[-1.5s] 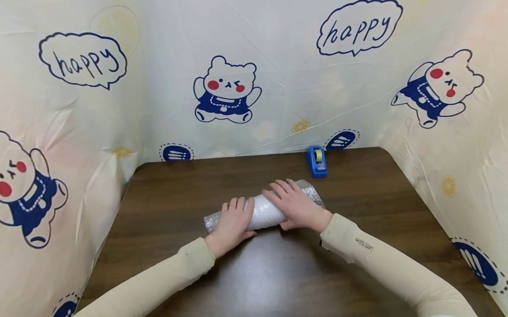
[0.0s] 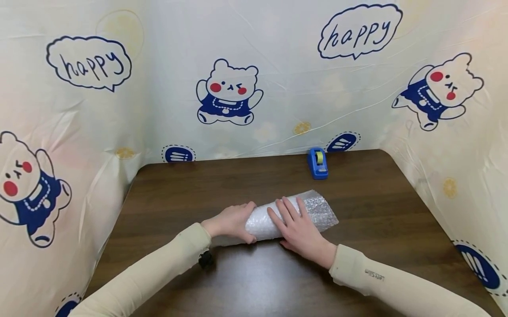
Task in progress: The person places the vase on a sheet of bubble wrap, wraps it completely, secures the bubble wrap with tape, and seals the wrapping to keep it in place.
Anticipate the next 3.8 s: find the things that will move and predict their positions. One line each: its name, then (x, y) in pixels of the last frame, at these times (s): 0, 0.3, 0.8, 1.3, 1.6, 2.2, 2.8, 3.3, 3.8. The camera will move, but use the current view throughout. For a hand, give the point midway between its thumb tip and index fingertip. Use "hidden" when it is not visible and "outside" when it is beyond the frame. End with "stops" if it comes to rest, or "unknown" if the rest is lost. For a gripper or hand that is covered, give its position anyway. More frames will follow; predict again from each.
white vase in bubble wrap: (270, 219) (269, 219) (271, 218) (269, 214) (266, 211) (266, 209) (268, 213) (269, 222) (268, 218)
left hand: (248, 225) (248, 224) (249, 221) (248, 216) (247, 212) (247, 214) (249, 216) (251, 225) (251, 220)
right hand: (267, 226) (267, 220) (267, 220) (264, 216) (262, 210) (264, 215) (267, 214) (269, 222) (269, 215)

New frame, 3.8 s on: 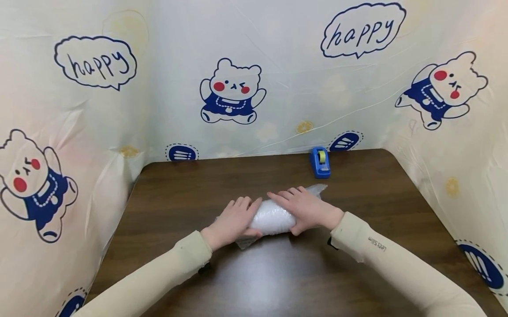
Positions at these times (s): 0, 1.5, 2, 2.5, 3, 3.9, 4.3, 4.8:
left hand: (254, 218) (246, 219) (245, 215) stops
right hand: (271, 213) (277, 205) (286, 191) (316, 170) (320, 166) stops

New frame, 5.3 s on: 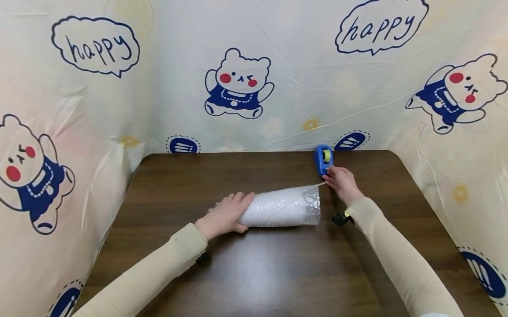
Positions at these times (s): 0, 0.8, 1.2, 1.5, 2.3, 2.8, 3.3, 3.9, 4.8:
right hand: (323, 167) (326, 176) (324, 181) (325, 184) (330, 186) (328, 172) (323, 172) stops

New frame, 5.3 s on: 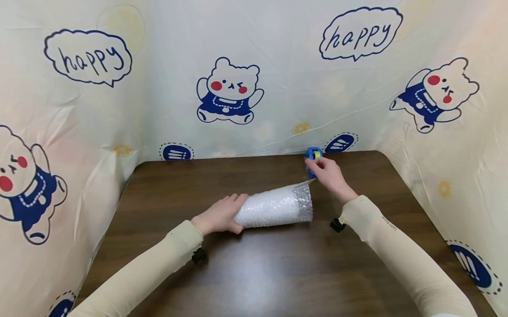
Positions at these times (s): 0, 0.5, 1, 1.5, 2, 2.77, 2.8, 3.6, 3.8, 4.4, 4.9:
strip of clear tape: (306, 165) (276, 174) (256, 187) (257, 189) (258, 193) (260, 195) (260, 195) (261, 195) (261, 194) (262, 197) (264, 200)
right hand: (301, 164) (270, 174) (254, 190) (256, 193) (254, 196) (252, 200) (252, 201) (254, 198) (258, 191) (257, 199) (256, 207)

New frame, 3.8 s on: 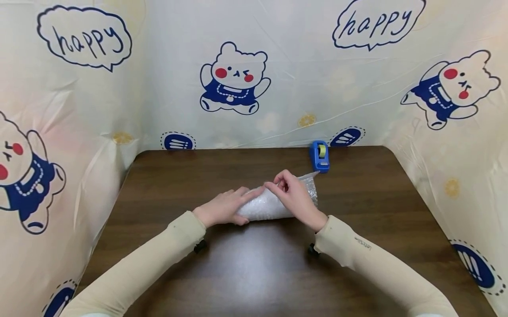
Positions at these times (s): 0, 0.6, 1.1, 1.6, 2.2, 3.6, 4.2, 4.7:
strip of clear tape: (265, 188) (266, 192) (268, 195) (268, 197) (270, 201) hidden hidden hidden
right hand: (263, 186) (261, 194) (260, 201) (260, 205) (262, 213) (265, 217) (263, 218) (268, 225)

